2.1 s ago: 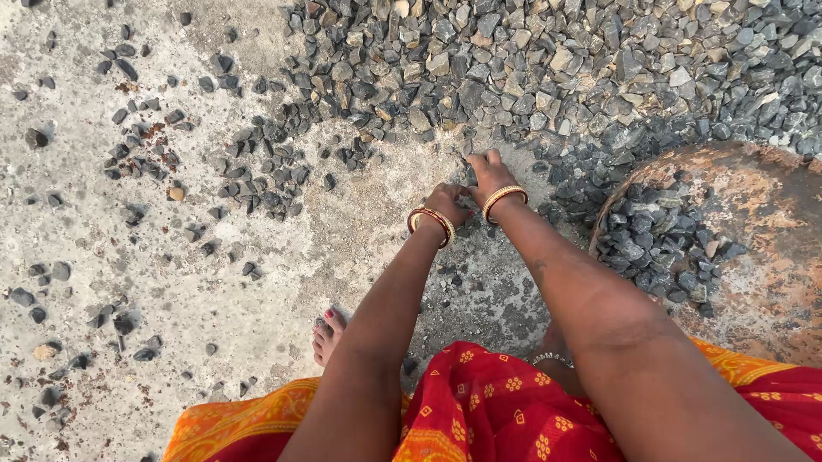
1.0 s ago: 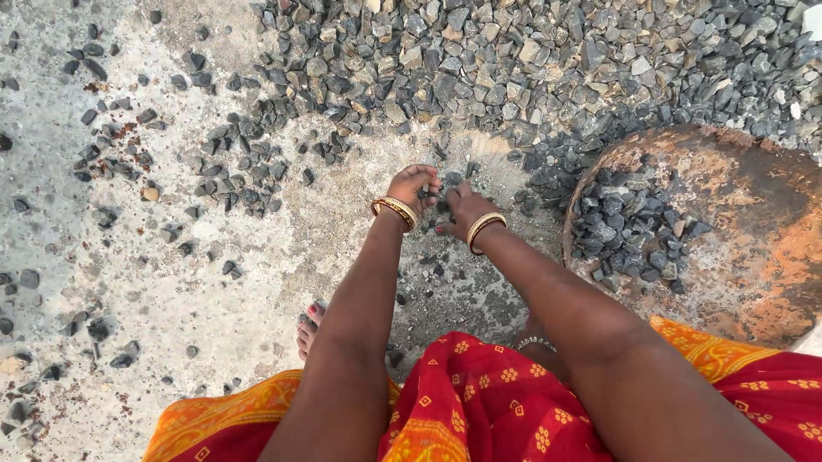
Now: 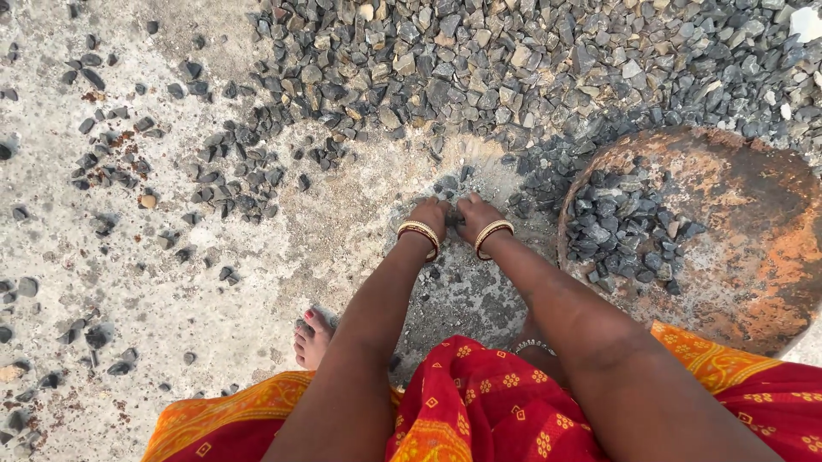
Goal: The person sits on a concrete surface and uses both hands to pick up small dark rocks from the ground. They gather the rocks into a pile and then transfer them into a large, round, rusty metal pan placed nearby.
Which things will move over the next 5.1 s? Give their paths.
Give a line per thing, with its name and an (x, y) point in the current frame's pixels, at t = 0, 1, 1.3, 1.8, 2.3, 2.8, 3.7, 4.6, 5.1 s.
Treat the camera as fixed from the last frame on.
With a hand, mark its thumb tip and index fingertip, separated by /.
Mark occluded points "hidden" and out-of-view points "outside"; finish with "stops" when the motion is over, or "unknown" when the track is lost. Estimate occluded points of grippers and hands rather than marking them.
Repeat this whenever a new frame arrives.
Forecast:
handful of small dark rocks: (453, 213) (458, 191) (458, 194) (515, 134) (609, 157) hidden hidden hidden hidden
left hand: (440, 223)/(444, 209) (445, 202)/(450, 181) (445, 196)/(448, 185) (516, 142)/(511, 127) (610, 165)/(612, 148) (485, 142)/(478, 133) (393, 168)/(383, 165) (327, 199)/(316, 196) (229, 237)/(210, 245)
right hand: (459, 232)/(462, 213) (466, 203)/(466, 174) (459, 202)/(459, 187) (525, 134)/(523, 126) (620, 134)/(617, 134) (524, 127)/(520, 126) (445, 170)/(444, 169) (419, 192)/(421, 188) (417, 175)/(417, 151)

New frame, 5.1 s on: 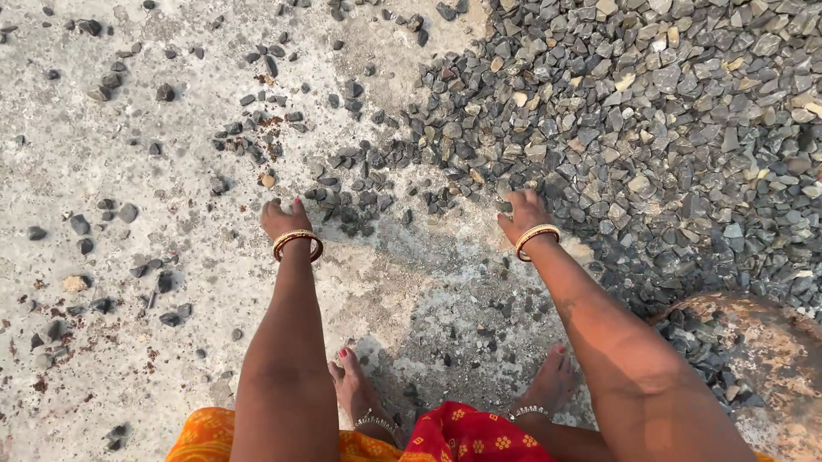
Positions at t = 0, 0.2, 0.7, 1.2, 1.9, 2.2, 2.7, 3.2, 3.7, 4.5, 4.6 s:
small heap of grey rocks: (353, 190) (353, 190) (369, 177) (423, 203) (413, 219) (423, 187) (449, 187) (455, 197) stops
left hand: (298, 201)/(277, 202) (266, 222)/(233, 234) (358, 190)/(332, 178) (279, 202)/(254, 197) (162, 294)/(136, 306) (284, 190)/(259, 184) (449, 189)/(442, 170) (144, 279)/(117, 301) (69, 352)/(58, 387) (246, 148)/(216, 138) (284, 141)/(263, 132)
right hand: (498, 219)/(508, 197) (512, 203)/(523, 174) (496, 211)/(508, 183) (459, 201)/(469, 173) (354, 259)/(336, 235) (382, 204)/(374, 178) (460, 198)/(459, 175) (393, 239)/(386, 208) (396, 233)/(391, 202) stops

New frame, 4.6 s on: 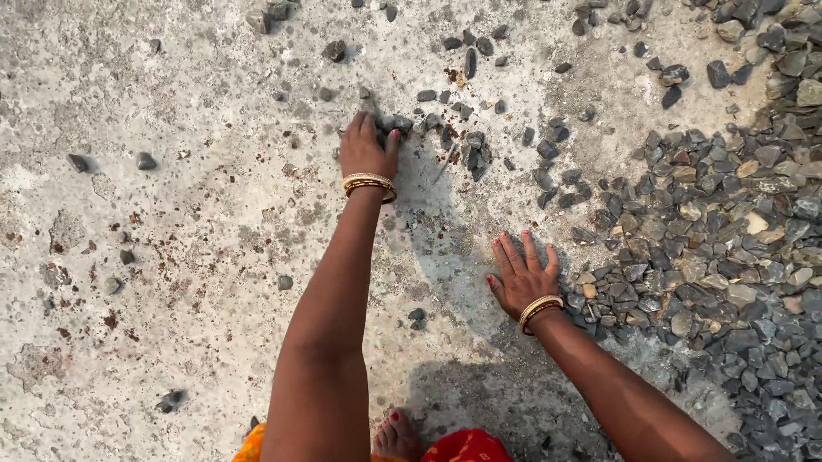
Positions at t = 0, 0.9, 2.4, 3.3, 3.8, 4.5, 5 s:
small heap of grey rocks: (604, 302) (568, 337) (617, 381) (595, 389) (586, 396) (577, 383) (575, 367)
left hand: (395, 132)/(372, 113) (522, 199)/(518, 164) (676, 301)/(673, 259) (584, 302)/(596, 266) (600, 299)/(592, 256) (612, 415)/(628, 387) (516, 250)/(501, 217)
right hand: (493, 278)/(497, 243) (522, 257)/(535, 217) (653, 313)/(745, 287) (666, 360)/(708, 343) (732, 359)/(821, 364) (627, 399)/(657, 380) (718, 353)/(775, 338)

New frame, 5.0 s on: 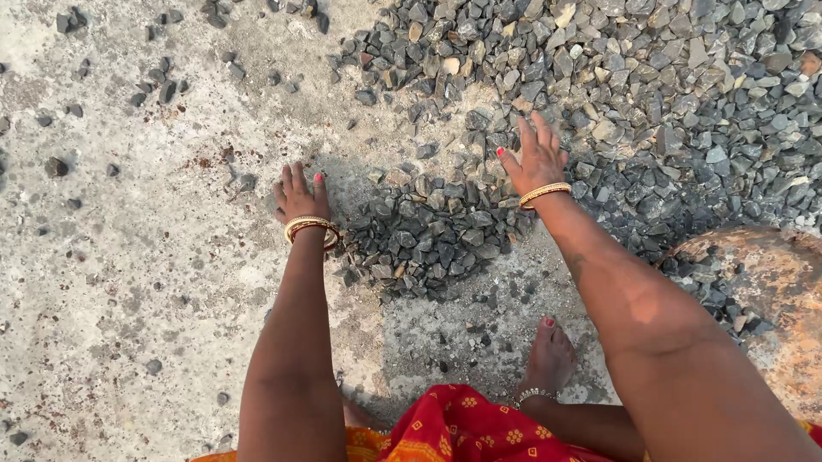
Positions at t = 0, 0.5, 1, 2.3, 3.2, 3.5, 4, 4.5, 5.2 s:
small heap of grey rocks: (424, 237) (435, 248) (429, 252) (415, 246) (409, 253) (408, 253) (412, 260) (413, 263) (405, 279)
left hand: (324, 179)/(302, 163) (435, 193)/(414, 160) (448, 241)/(431, 203) (414, 276)/(390, 213) (408, 278)/(413, 237) (413, 270)/(412, 250) (393, 241)/(402, 236) (405, 246)/(403, 234) (420, 245)/(422, 231)
right hand: (500, 155)/(522, 118) (452, 195)/(484, 144) (452, 234)/(459, 189) (444, 289)/(468, 236) (440, 281)/(461, 229) (445, 280)/(451, 233) (451, 279)/(453, 250) (463, 231)/(467, 229) (460, 245)/(465, 236)

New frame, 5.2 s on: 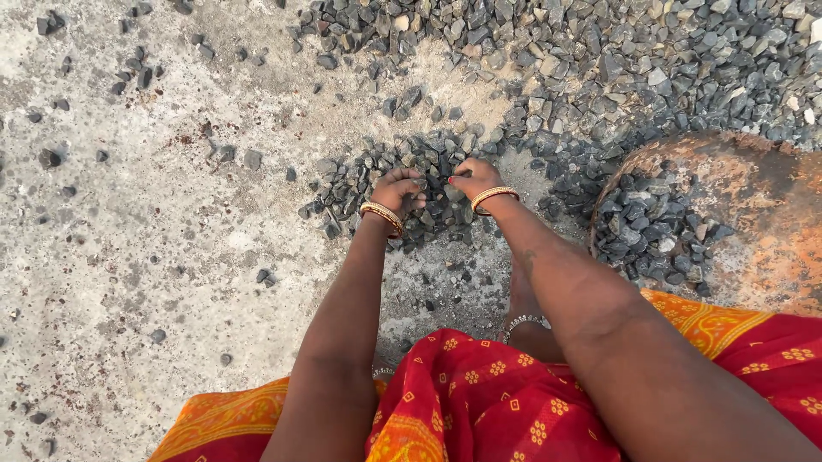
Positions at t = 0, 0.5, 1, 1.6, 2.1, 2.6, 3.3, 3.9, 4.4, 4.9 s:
small heap of grey rocks: (398, 190) (389, 189) (409, 186) (411, 221) stops
handful of grey rocks: (434, 193) (434, 188) (442, 184) (415, 207) (428, 201) (432, 181) (456, 186) (668, 332) (735, 346) (703, 311)
pale tan rock: hidden hidden (411, 160) (415, 172) (417, 179) hidden hidden hidden hidden hidden
left hand: (416, 184)/(417, 174) (407, 195)/(418, 166) (409, 163)/(409, 153) (406, 165)/(407, 159) (429, 184)/(419, 165) (395, 181)/(390, 162) (408, 177)/(426, 171) (552, 204)/(554, 201) (657, 238)/(659, 229) (585, 207)/(582, 197)
right hand: (453, 182)/(457, 175) (464, 186)/(464, 180) (462, 223)/(477, 192) (451, 203)/(461, 192) (427, 197)/(427, 182) (474, 148)/(453, 146) (480, 171)/(459, 170) (612, 214)/(594, 207) (673, 240)/(663, 234) (611, 201)/(610, 198)

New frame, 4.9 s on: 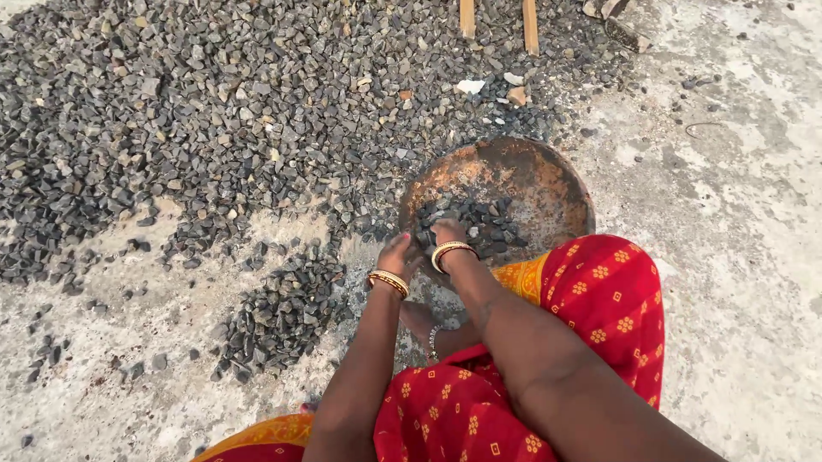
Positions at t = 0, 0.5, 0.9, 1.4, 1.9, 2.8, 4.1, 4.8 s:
handful of grey rocks: (428, 239) (453, 229) stops
left hand: (406, 237)/(406, 233) (364, 248)/(365, 246) (392, 264)/(394, 265) (427, 289)/(426, 286) (439, 290)/(445, 290) (428, 250)/(441, 249) (361, 329)/(362, 329) (293, 388)/(292, 389)
right hand: (433, 225)/(433, 224) (409, 253)/(409, 257) (401, 269)/(402, 272) (469, 215)/(465, 218) (462, 213)/(458, 215) (461, 221)/(457, 219) (467, 303)/(473, 287) (374, 370)/(374, 366)

